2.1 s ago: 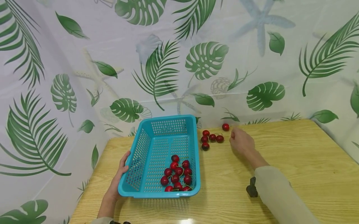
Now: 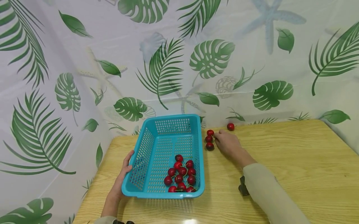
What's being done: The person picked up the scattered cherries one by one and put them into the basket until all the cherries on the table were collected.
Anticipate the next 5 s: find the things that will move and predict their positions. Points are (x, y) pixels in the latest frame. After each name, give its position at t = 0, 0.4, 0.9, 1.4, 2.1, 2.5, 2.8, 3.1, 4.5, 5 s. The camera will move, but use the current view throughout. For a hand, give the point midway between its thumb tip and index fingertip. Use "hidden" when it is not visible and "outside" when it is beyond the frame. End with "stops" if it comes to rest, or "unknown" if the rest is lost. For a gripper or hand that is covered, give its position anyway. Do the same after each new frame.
dark red cherry: (210, 146) (211, 146) (217, 148) (215, 140) (196, 136) (181, 139) (171, 151) (166, 163) (164, 175) (162, 179)
right hand: (218, 138) (220, 139) (223, 138) (225, 133) (210, 132) (198, 137) (188, 146) (183, 156) (179, 176) (180, 176)

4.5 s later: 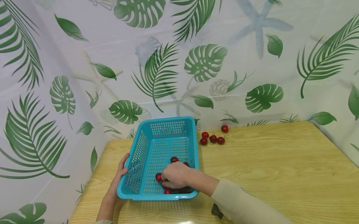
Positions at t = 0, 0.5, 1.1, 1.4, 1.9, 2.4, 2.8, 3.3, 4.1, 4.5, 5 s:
dark red cherry: (159, 177) (158, 181) (158, 191) stops
right hand: (174, 178) (175, 178) (174, 177) (172, 173) (175, 152) (208, 133) (220, 135) (216, 142) (216, 144) (216, 144) (220, 143)

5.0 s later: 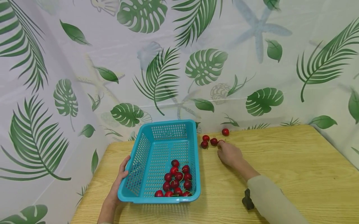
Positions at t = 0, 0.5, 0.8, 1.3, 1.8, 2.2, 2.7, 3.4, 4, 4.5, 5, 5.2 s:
dark red cherry: (204, 144) (204, 144) (204, 145) (205, 148) (208, 149) (210, 141) (200, 130) (161, 152) (152, 171) (156, 178) (158, 176) (159, 175)
right hand: (221, 146) (219, 145) (217, 146) (218, 148) (223, 151) (225, 147) (216, 139) (185, 155) (174, 167) (174, 169) (170, 169) (170, 167)

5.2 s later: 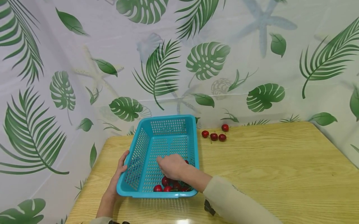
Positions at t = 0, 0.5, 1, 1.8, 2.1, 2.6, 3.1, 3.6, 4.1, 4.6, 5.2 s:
dark red cherry: (158, 170) (162, 167) (165, 164) stops
right hand: (169, 162) (170, 162) (171, 154) (212, 135) (215, 140) (214, 143) (214, 142) (217, 142) (218, 146) (220, 144) (216, 137)

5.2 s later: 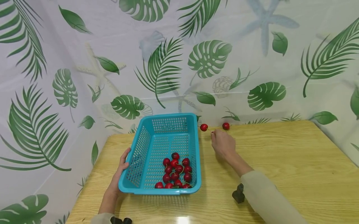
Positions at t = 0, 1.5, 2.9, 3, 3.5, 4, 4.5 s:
bright red cherry: (204, 128) (179, 134) (183, 156) stops
right hand: (217, 136) (193, 131) (188, 142) (187, 142) (185, 139) (209, 127) (239, 129)

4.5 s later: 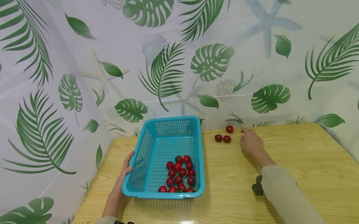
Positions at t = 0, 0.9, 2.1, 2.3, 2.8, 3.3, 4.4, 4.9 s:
bright red cherry: (229, 129) (229, 129) (231, 131) (227, 128) (215, 124) (195, 144) (164, 175) (163, 180)
right hand: (242, 132) (235, 130) (235, 132) (233, 129) (223, 124) (205, 144) (175, 168) (176, 172)

